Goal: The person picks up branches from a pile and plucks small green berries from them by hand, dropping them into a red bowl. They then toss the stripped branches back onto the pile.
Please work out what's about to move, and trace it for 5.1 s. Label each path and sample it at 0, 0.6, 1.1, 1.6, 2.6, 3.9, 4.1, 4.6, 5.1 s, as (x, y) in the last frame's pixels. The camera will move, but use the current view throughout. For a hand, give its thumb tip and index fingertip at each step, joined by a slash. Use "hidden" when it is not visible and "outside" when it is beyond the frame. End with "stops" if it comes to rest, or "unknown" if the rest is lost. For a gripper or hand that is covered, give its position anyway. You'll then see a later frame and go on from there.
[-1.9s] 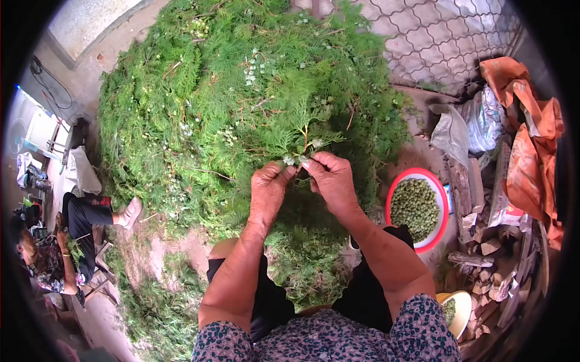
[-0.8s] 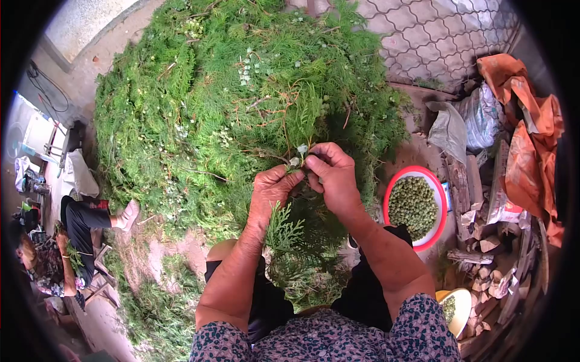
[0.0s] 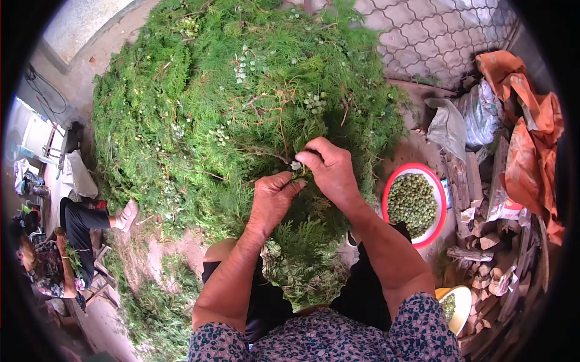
green cypress branch: (297, 197) (293, 198) (297, 205) (294, 197) (294, 195) (290, 204) (289, 207) (291, 210) (304, 186)
handful of small green berries: hidden (330, 150) (334, 148) (338, 146) (342, 149) (319, 165) (314, 179) (303, 182) (375, 136)
left hand: (300, 185)/(291, 192) (298, 180)/(289, 193) (299, 183)/(292, 192) (292, 179)/(283, 194) (277, 166)/(274, 178) (282, 166)/(276, 171) (280, 166)/(271, 172) (281, 165)/(279, 171) (256, 157)/(263, 158)
right hand: (301, 155)/(309, 153) (335, 133)/(331, 146) (293, 175)/(290, 157) (344, 123)/(336, 133) (352, 124)/(336, 135) (314, 151)/(309, 154) (304, 161)/(301, 160) (305, 159)/(297, 175) (383, 118)/(373, 113)

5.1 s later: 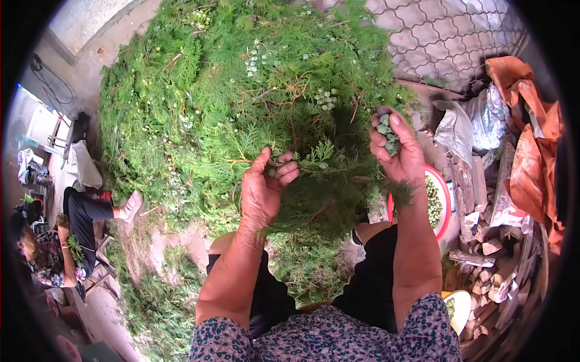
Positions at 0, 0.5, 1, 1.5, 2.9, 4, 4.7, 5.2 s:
green cypress branch: (313, 181) (322, 175) (327, 187) (342, 195) (328, 259) (325, 261) (327, 261) (329, 266)
left hand: (266, 150)/(273, 152) (273, 153)/(289, 150) (262, 158)/(273, 157) (275, 176)/(281, 171) (290, 244)/(301, 237) (330, 265)/(330, 254) (303, 242)/(300, 240) (325, 267)/(330, 249)
right hand: (395, 116)/(385, 110) (288, 177)/(287, 162) (416, 148)/(415, 145) (453, 187)/(454, 186) (334, 277)/(335, 256) (337, 261)/(337, 250) (353, 253)/(352, 247) (346, 268)/(346, 261)

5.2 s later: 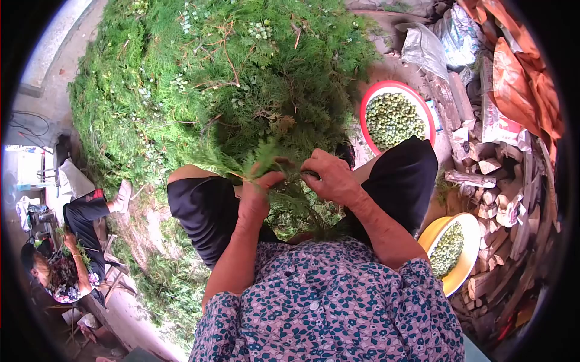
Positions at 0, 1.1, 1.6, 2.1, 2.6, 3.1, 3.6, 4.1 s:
green cypress branch: (287, 178) (292, 174) (292, 176) (300, 173) (291, 172) (294, 157) (280, 168) (305, 123)
left hand: (282, 179)/(284, 160) (289, 181)/(289, 172) (288, 171)/(288, 171) (273, 161)/(273, 161) (243, 152)/(249, 156) (249, 169)/(254, 179) (254, 144)/(249, 146) (245, 141)/(234, 126)
right hand: (308, 179)/(307, 171) (306, 160)/(302, 162) (298, 166)/(297, 165) (412, 114)/(410, 109) (317, 159)/(318, 159) (331, 136)/(328, 121) (300, 179)/(306, 142) (314, 151)/(308, 147)

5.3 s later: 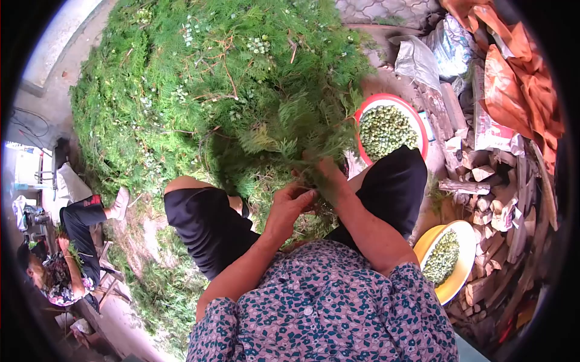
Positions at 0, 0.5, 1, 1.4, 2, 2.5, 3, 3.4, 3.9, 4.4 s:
green cypress branch: (304, 140) (254, 140) (128, 251) hidden hidden hidden hidden hidden hidden hidden
green cypress branch: hidden hidden hidden hidden (274, 122) (274, 122) (286, 106) (295, 93) (245, 116) (244, 128)
left hand: (311, 191)/(313, 186) (249, 174)/(255, 170) (136, 281)/(134, 275) (169, 360)/(169, 357) (192, 213)/(202, 199) (254, 188)/(259, 182) (257, 187)/(260, 182) (255, 182)/(258, 175) (214, 144)/(204, 139) (225, 160)/(222, 155)
right hand: (304, 163)/(301, 159) (291, 157)/(284, 153) (305, 154)/(301, 151) (316, 138)/(313, 135) (294, 115)/(293, 115) (279, 127)/(284, 113) (299, 108)/(305, 100) (325, 106)/(323, 99) (302, 141)/(295, 131) (297, 148)/(289, 139)

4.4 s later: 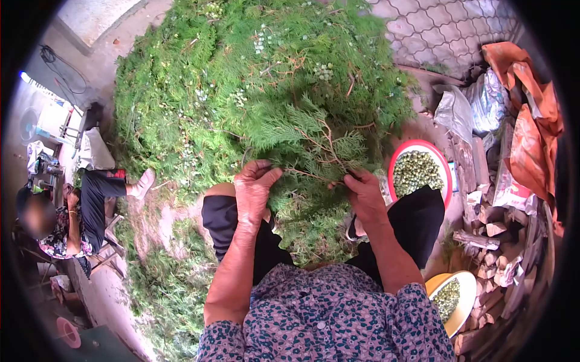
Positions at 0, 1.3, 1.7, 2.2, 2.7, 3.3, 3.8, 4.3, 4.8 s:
green cypress branch: (313, 149) (283, 162) (281, 163) (276, 157) (291, 162) (287, 165) (292, 165) (300, 171) (297, 175)
left hand: (282, 173)/(278, 167) (301, 188)/(302, 182) (287, 194)/(285, 193) (290, 202)/(289, 201) (292, 206)/(301, 209) (277, 200)/(277, 204) (286, 205)/(284, 210) (287, 209)/(288, 215) (267, 180)/(277, 175)
right hand: (346, 177)/(340, 167) (328, 193)/(324, 184) (312, 214)/(303, 207) (310, 160)/(312, 149) (303, 159)/(305, 152) (315, 167)/(320, 164) (318, 171)/(321, 157) (343, 154)/(342, 150) (353, 184)/(345, 179)

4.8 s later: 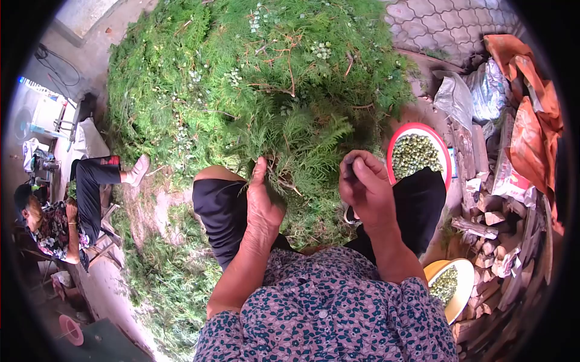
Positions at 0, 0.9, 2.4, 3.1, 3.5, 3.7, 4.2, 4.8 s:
green cypress branch: (295, 152) (304, 135) hidden hidden hidden hidden hidden hidden
forked cypress branch with berry clusters: (291, 72) (291, 72) (283, 65) (276, 63) (271, 71) (275, 89) (277, 165) (336, 203)
left hand: (263, 159)/(273, 154) (282, 162)/(284, 163) (160, 256)/(163, 253) (259, 183)/(255, 175) (236, 159)/(242, 150) (217, 136)/(240, 132) (232, 155)/(238, 147) (317, 190)/(313, 174)
right hand: (355, 162)/(346, 156) (436, 160)/(429, 151) (288, 88)/(290, 89) (280, 86)/(282, 87) (282, 98)/(284, 98) (296, 129)/(297, 128) (313, 218)/(313, 211) (347, 196)/(340, 190)

